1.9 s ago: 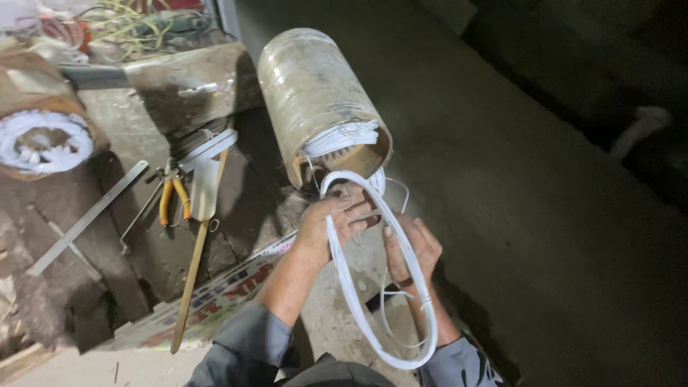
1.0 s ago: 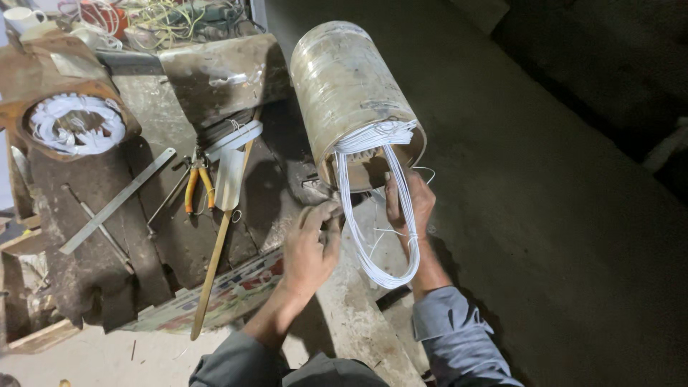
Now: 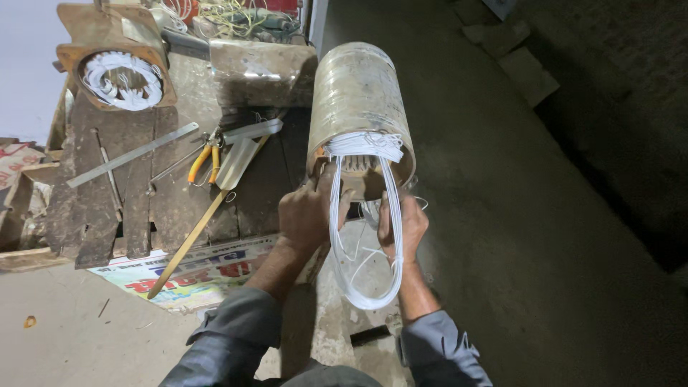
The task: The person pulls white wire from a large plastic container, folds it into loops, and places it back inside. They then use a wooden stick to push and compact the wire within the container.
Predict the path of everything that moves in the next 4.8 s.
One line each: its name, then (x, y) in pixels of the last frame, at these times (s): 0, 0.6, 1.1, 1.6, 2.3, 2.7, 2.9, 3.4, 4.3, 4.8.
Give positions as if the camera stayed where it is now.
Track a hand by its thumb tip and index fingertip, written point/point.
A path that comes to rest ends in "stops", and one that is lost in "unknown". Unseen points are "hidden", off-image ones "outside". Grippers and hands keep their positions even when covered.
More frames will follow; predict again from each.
white wire coil: (365, 231) (371, 228) (375, 229) (384, 239) (381, 240) (373, 234) (373, 232) (365, 241) (353, 232) (345, 238)
folded white insulation sheet: (237, 163) (237, 163) (237, 163) (237, 163) (247, 132) (318, 209) (347, 195) (367, 216) (351, 201) (333, 198)
left hand: (347, 197)/(329, 169) (333, 207)/(321, 185) (283, 182)/(270, 169) (251, 189)/(237, 180) (246, 158)/(241, 154) (310, 250)/(304, 229) (335, 239)/(332, 206) (348, 243)/(354, 219) (313, 206)/(341, 191) (341, 210)/(344, 207)
right hand: (385, 197)/(392, 195) (390, 192)/(394, 187) (397, 188)/(397, 186) (403, 195)/(404, 199) (403, 193)/(399, 199) (393, 189)/(391, 191) (390, 189)/(386, 189) (388, 204)/(386, 203) (363, 230)/(370, 214) (329, 247)/(358, 199)

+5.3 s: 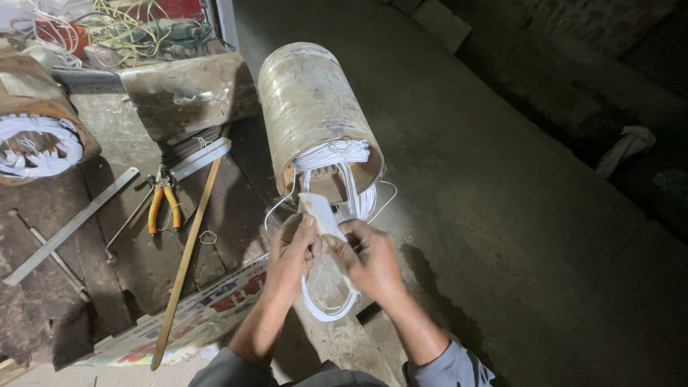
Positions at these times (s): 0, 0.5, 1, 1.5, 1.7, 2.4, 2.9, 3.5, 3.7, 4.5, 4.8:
white wire coil: (328, 258) (353, 293) (354, 294) (354, 300) (351, 301) (347, 297) (352, 275) (379, 275) (384, 289) (377, 308) (347, 285)
folded white insulation sheet: (326, 228) (334, 219) (330, 217) (324, 213) (322, 212) (313, 190) (305, 170) stops
folded white insulation sheet: (202, 158) (202, 158) (202, 158) (202, 158) (202, 158) (202, 158) (202, 158) (202, 158) (202, 158) (285, 255) (335, 223)
left hand: (310, 223)/(319, 224) (358, 276)/(359, 272) (357, 277)/(357, 278) (358, 282)/(357, 287) (353, 282)/(353, 287) (353, 279)/(354, 282) (341, 287)/(344, 294) (225, 214)/(224, 209) (206, 178)/(201, 172) (263, 277)/(260, 272) (335, 266)/(340, 250)
right hand: (333, 243)/(339, 233) (332, 201)/(330, 192) (325, 202)/(325, 196) (322, 196)/(320, 187) (321, 194)/(318, 181) (322, 154)/(321, 145) (381, 196)/(401, 178) (402, 281)/(393, 270) (406, 303)/(402, 290) (402, 309)/(397, 300) (372, 277)/(360, 271)

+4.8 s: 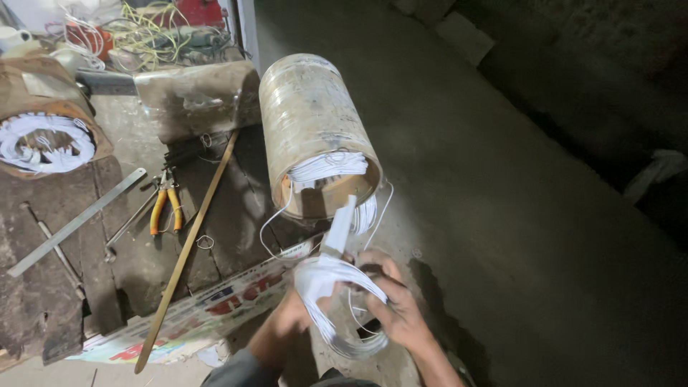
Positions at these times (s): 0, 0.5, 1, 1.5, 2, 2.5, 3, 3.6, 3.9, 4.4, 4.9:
white wire coil: (342, 306) (345, 297) (350, 304) (362, 300) (356, 288) (355, 287) (352, 297) (364, 297) (371, 291) (375, 284) (356, 301)
folded white insulation sheet: (335, 239) (340, 240) (358, 219) (376, 230) (367, 218) (359, 212) (352, 216) (372, 216) (363, 221) (354, 207) (359, 219)
left hand: (333, 283)/(339, 267) (353, 248)/(364, 240) (358, 236)/(358, 234) (367, 236)/(356, 187) (361, 223)/(371, 191) (371, 215)/(364, 172) (364, 221)/(321, 171) (372, 232)/(364, 234) (368, 218)/(358, 206) (363, 212)/(359, 190) (367, 198)/(360, 174)
right hand: (368, 300)/(357, 292) (365, 281)/(359, 284) (369, 290)/(365, 281) (382, 278)/(379, 273) (376, 268)/(374, 261) (376, 269)/(371, 261) (372, 283)/(369, 272) (379, 273)/(375, 272) (390, 273)/(378, 272) (390, 266)/(383, 261) (374, 288)/(369, 269)

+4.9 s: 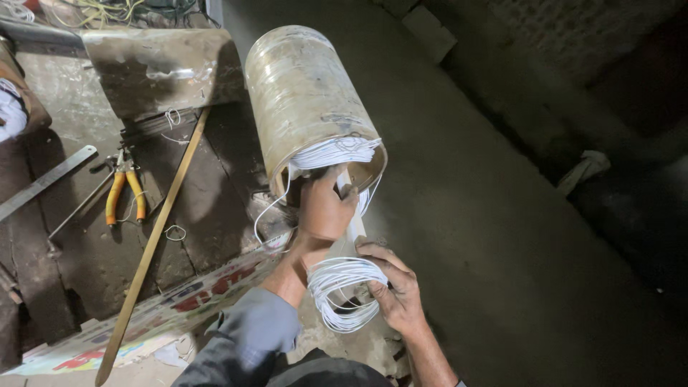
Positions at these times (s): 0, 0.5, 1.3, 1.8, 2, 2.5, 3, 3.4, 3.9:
white wire coil: (346, 293) (329, 272) (353, 286) (370, 305) (374, 301) (390, 296) (380, 294) (364, 283) (347, 222)
folded white insulation sheet: (351, 210) (345, 188) (337, 173) (342, 164) stops
left hand: (355, 187)/(348, 163) (355, 173)/(345, 153) (350, 182)/(333, 166) (324, 220)/(316, 213) (273, 217)/(242, 201) (267, 193)/(242, 175) (311, 180)/(297, 125) (326, 155)/(353, 130) (334, 165)/(362, 145)
right hand: (365, 280)/(359, 261) (348, 250)/(343, 238) (374, 263)/(371, 264) (394, 291)/(383, 293) (394, 288)/(384, 288) (419, 283)/(397, 282) (407, 277)/(385, 275) (392, 269)/(372, 269) (355, 189)/(378, 181)

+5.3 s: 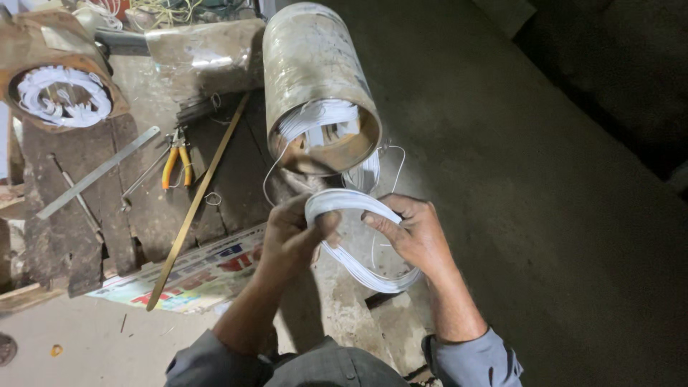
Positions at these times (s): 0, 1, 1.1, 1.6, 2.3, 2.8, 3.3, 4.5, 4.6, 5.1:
white wire coil: (362, 240) (333, 242) (334, 243) (331, 232) (327, 222) (307, 232) (284, 234) (336, 229) (347, 225) (370, 217)
left hand: (331, 214)/(335, 198) (307, 218)/(320, 175) (306, 212)/(319, 181) (299, 191)/(318, 181) (303, 177)/(315, 162) (229, 184)/(246, 166) (217, 190)/(229, 169) (302, 187)/(316, 167) (315, 189)/(329, 170) (351, 243)/(359, 213)
right hand: (365, 219)/(369, 212) (356, 320)/(380, 245) (355, 314)/(381, 247) (347, 310)/(389, 250) (385, 252)/(386, 243) (430, 258)/(381, 274) (402, 296)/(412, 314) (355, 319)/(390, 260) (354, 291)/(371, 264) (354, 258)/(358, 252)

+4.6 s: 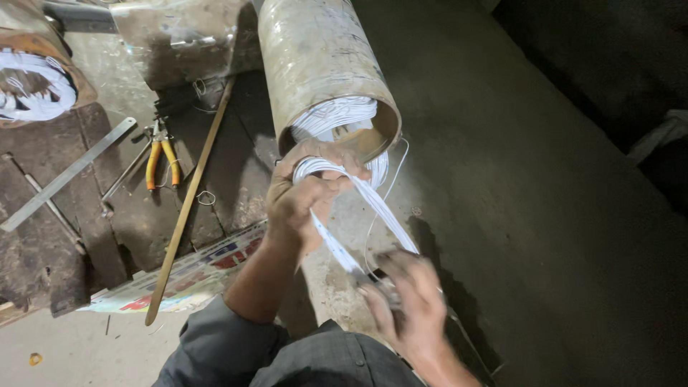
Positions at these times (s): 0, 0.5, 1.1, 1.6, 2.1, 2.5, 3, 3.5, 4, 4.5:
white wire coil: (357, 226) (378, 215) (363, 222) (374, 225) (351, 211) (354, 210) (373, 243) (363, 250) (366, 255) (367, 268)
left hand: (324, 191)/(339, 170) (362, 244)/(369, 213) (363, 231)/(367, 211) (342, 209)/(346, 195) (340, 209)/(345, 183) (367, 237)/(365, 199) (376, 220)/(389, 221) (347, 213)/(354, 221) (358, 215)/(369, 237) (353, 220)/(348, 246)
right hand: (363, 289)/(380, 262) (360, 256)/(364, 249) (350, 270)/(355, 262) (393, 249)/(390, 246) (354, 283)/(354, 273) (369, 280)/(373, 275) (369, 270)/(370, 268) (389, 263)/(385, 255) (349, 269)/(354, 267) (358, 299)/(361, 295)

